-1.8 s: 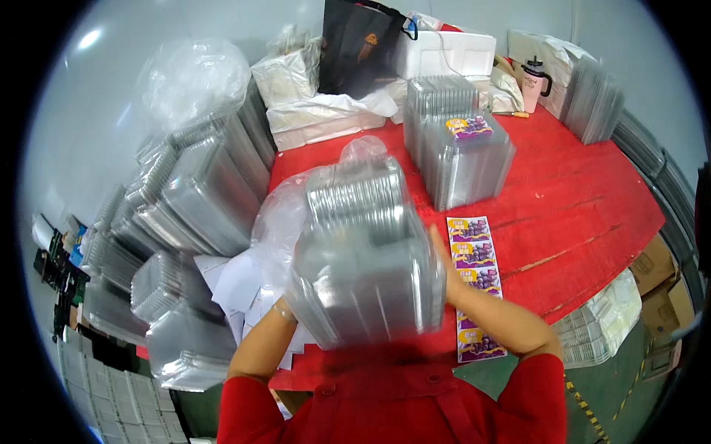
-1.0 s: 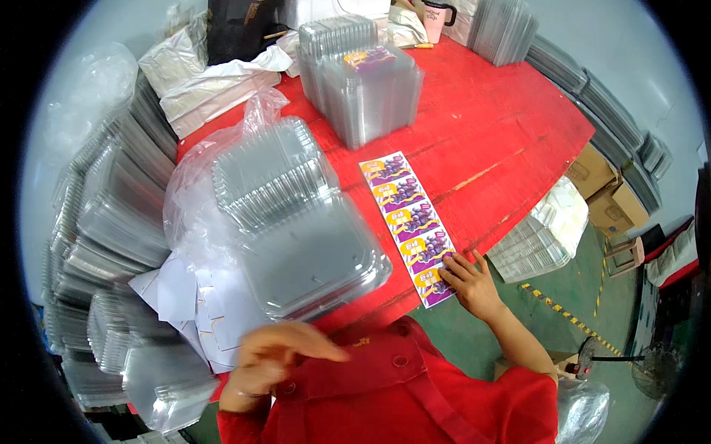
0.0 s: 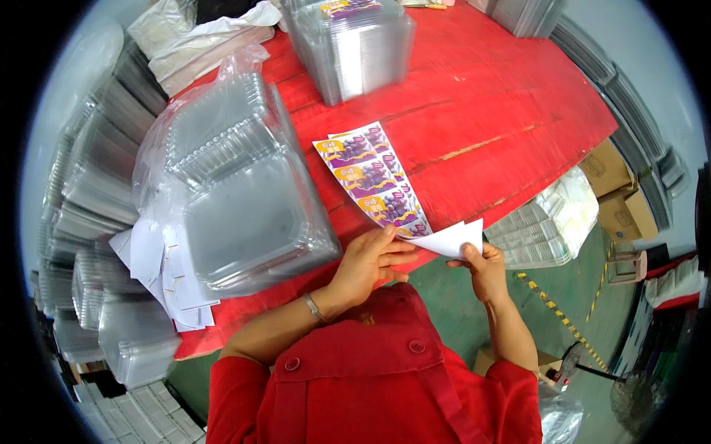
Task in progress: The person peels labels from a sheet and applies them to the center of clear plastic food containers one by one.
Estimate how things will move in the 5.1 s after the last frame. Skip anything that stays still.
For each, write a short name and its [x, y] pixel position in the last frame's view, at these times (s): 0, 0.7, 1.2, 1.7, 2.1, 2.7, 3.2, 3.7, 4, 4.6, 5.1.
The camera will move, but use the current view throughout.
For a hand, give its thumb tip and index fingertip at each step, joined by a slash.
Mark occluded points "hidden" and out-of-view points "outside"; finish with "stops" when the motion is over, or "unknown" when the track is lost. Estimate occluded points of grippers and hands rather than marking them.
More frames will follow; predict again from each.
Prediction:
sheet of purple grape labels: [394, 211] [423, 190] [428, 168] [411, 231] [445, 309] [373, 318] [337, 309] [321, 306] [319, 303] [316, 300] [327, 313]
pile of purple grape label sheets: [375, 211] [385, 201] [389, 189] [351, 136] [382, 181] stops
purple and yellow grape label: hidden hidden hidden [460, 319] [457, 296] [375, 302] [329, 303] [315, 300] [314, 296] [311, 293] [323, 290]
purple and yellow grape label: hidden hidden hidden [440, 274] [442, 312] [368, 338] hidden hidden hidden hidden [331, 322]
purple and yellow grape label: [389, 208] hidden hidden [414, 231] hidden hidden hidden hidden hidden hidden hidden
left hand: [387, 225]/[405, 231] [387, 231]/[397, 231] [385, 222]/[401, 238] [381, 205]/[404, 200] [423, 310]/[432, 302] [345, 339]/[359, 332] [314, 329]/[326, 321] [315, 335]/[322, 326] [317, 332]/[322, 322] [316, 330]/[321, 322] [310, 326]/[314, 317]
right hand: [465, 244]/[455, 244] [482, 211]/[471, 212] [487, 217]/[482, 208] [485, 323]/[470, 314] [477, 310]/[503, 277] [404, 301]/[425, 273] [321, 353]/[306, 338] [318, 339]/[310, 324] [320, 337]/[309, 323] [314, 331]/[310, 316] [331, 318]/[328, 308]

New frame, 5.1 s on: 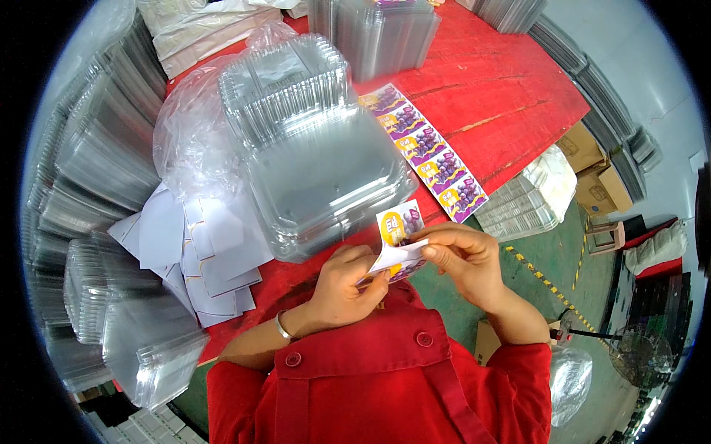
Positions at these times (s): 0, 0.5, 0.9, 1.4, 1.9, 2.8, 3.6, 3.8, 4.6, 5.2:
sheet of purple grape labels: [400, 261] [403, 267] [379, 264] [293, 285] [268, 285] [268, 287] [271, 273] [234, 295] [244, 306] [309, 208]
purple and yellow grape label: [400, 235] [425, 231] [470, 191] [355, 156] [336, 166] [330, 168] [326, 165] [326, 165] [306, 111] hidden
purple and yellow grape label: [404, 270] [410, 275] [388, 275] [321, 301] [292, 307] [295, 308] [283, 289] [248, 304] [252, 310] [300, 193]
purple and yellow grape label: hidden hidden hidden hidden hidden hidden [313, 295] [288, 305] [294, 309] [331, 235]
clear plastic clamshell container: [302, 128] [302, 128] [302, 128] [302, 128] [302, 128] [302, 128] [302, 128] [303, 129] [296, 112] [293, 108]
left hand: [388, 275]/[392, 264] [387, 274]/[383, 272] [362, 281]/[366, 267] [295, 313]/[293, 298] [264, 313]/[269, 300] [263, 314]/[269, 301] [247, 287]/[256, 255] [210, 296]/[234, 250] [198, 301]/[206, 273] [259, 196]/[273, 190]
right hand: [425, 252]/[420, 243] [459, 216]/[448, 214] [507, 181]/[495, 171] [360, 194]/[357, 179] [331, 201]/[329, 184] [319, 218]/[330, 188] [393, 211]/[374, 157] [395, 202]/[381, 165] [374, 121]/[383, 99] [374, 48]/[384, 24]

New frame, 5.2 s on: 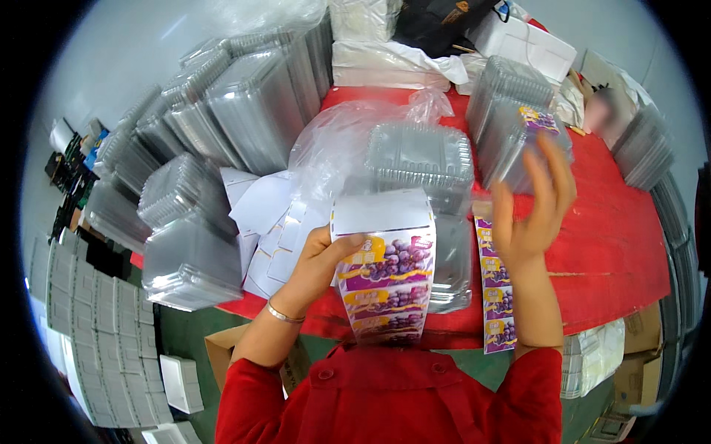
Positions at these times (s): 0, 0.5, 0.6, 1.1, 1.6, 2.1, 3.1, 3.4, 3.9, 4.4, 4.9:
sheet of purple grape labels: [384, 272] [380, 267] [382, 276] [380, 279] [388, 294] [400, 291] [368, 293] [366, 289] [367, 283] stops
purple and yellow grape label: [386, 258] [381, 279] [383, 281] [389, 258] [394, 281] [408, 280] [373, 268] stops
purple and yellow grape label: [387, 300] [379, 310] [375, 309] [369, 300] [374, 327] [375, 324] [371, 321] [375, 317] stops
clear plastic clamshell container: [422, 183] [422, 183] [422, 183] [422, 183] [422, 183] [417, 177] [412, 199] stops
left hand: [356, 240]/[369, 243] [352, 263]/[367, 253] [362, 263]/[376, 253] [362, 296]/[372, 285] [369, 311]/[389, 293] [372, 309]/[393, 295] [367, 306]/[377, 290] [368, 309]/[377, 294] [367, 313]/[376, 296] [370, 307]/[380, 295] [360, 308]/[369, 298]
right hand: [493, 184]/[508, 168] [450, 251]/[468, 212] [422, 262]/[438, 217] [419, 259]/[430, 227] [415, 276]/[405, 249] [448, 179]/[451, 178] [382, 301]/[381, 273] [378, 303]/[379, 282] [378, 297]/[379, 282] [382, 294]/[379, 283] [387, 261]/[392, 257]

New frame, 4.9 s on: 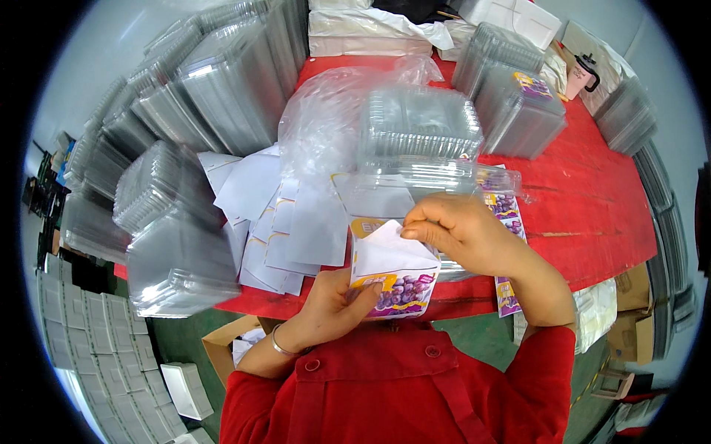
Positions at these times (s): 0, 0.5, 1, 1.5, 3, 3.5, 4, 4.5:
sheet of purple grape labels: [389, 261] [329, 254] [280, 230] [283, 174] [328, 205] [317, 201] [306, 219] [288, 230]
purple and yellow grape label: [389, 242] [400, 201] [401, 200] [456, 211] [429, 227] [429, 220] stops
purple and yellow grape label: [394, 291] [337, 305] hidden hidden hidden hidden hidden hidden
clear plastic clamshell container: [422, 164] [425, 140] [425, 137] [435, 147] stops
left hand: [379, 288]/[385, 277] [316, 300]/[321, 292] [244, 225]/[277, 186] [262, 158]/[319, 122] [275, 168]/[315, 153] [276, 175]/[314, 160] [254, 197]/[298, 164] [264, 214]/[304, 187]
right hand: [410, 235]/[412, 230] [421, 169]/[417, 184] [429, 167]/[424, 182] [458, 247]/[472, 233] [408, 250]/[431, 237] [389, 268]/[415, 216] [454, 272]/[451, 230] [484, 263]/[494, 239]

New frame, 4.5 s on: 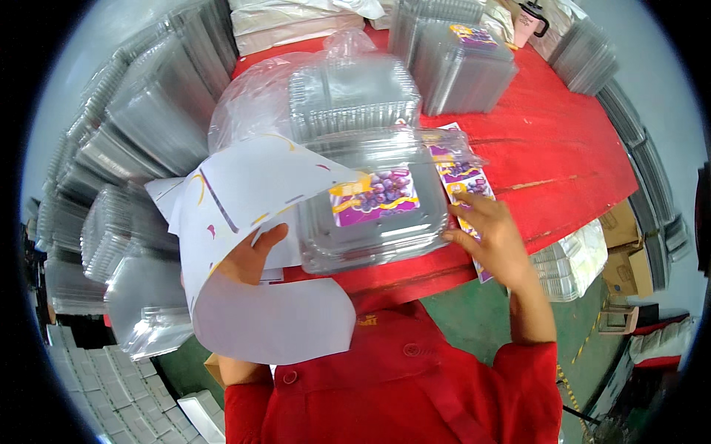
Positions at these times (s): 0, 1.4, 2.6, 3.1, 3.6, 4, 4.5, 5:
sheet of purple grape labels: [228, 244] [241, 219] [248, 217] [252, 216] [250, 207] [255, 222] [239, 232] [368, 227]
clear plastic clamshell container: [364, 158] [368, 154] [368, 154] [370, 156] [371, 154] [370, 155] [369, 144] hidden
left hand: [201, 234]/[234, 196] [196, 217]/[212, 250] [208, 211]/[228, 247] [216, 209]/[238, 240] [221, 215]/[259, 181] [229, 187]/[256, 197] [198, 256]/[253, 199] [321, 217]/[341, 204]
right hand: [450, 232]/[457, 204] [453, 230]/[454, 238] [455, 225]/[456, 233] [456, 227]/[457, 235] [450, 227]/[460, 237] [463, 224]/[465, 231] [484, 182]/[479, 175] [414, 210]/[438, 132]

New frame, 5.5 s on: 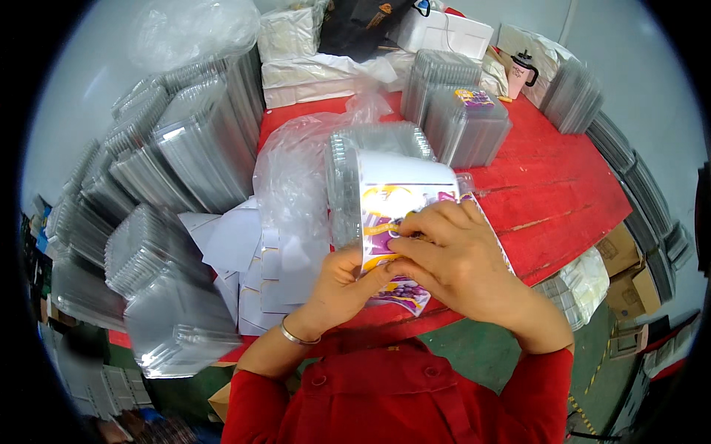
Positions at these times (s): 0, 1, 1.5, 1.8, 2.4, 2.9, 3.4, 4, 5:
sheet of purple grape labels: [394, 228] [394, 240] [402, 240] [403, 238] [274, 212] [295, 217] [302, 213] [306, 231] [304, 264]
purple and yellow grape label: [394, 220] [394, 208] [415, 192] [459, 154] [437, 276] [402, 241] [400, 242] [396, 244] [391, 239]
left hand: [389, 267]/[399, 256] [394, 260]/[402, 244] [391, 262]/[400, 255] [390, 263]/[398, 254] [288, 229]/[295, 232] [298, 227]/[300, 228] [284, 203]/[302, 228] [289, 210]/[306, 226] [289, 232]/[306, 244]
right hand: [411, 261]/[409, 238] [419, 231]/[423, 225] [445, 171]/[440, 175] [503, 118]/[491, 124] [436, 307]/[448, 291] [389, 267]/[399, 250] [388, 268]/[395, 250] [382, 276]/[397, 254] [448, 284]/[460, 258]

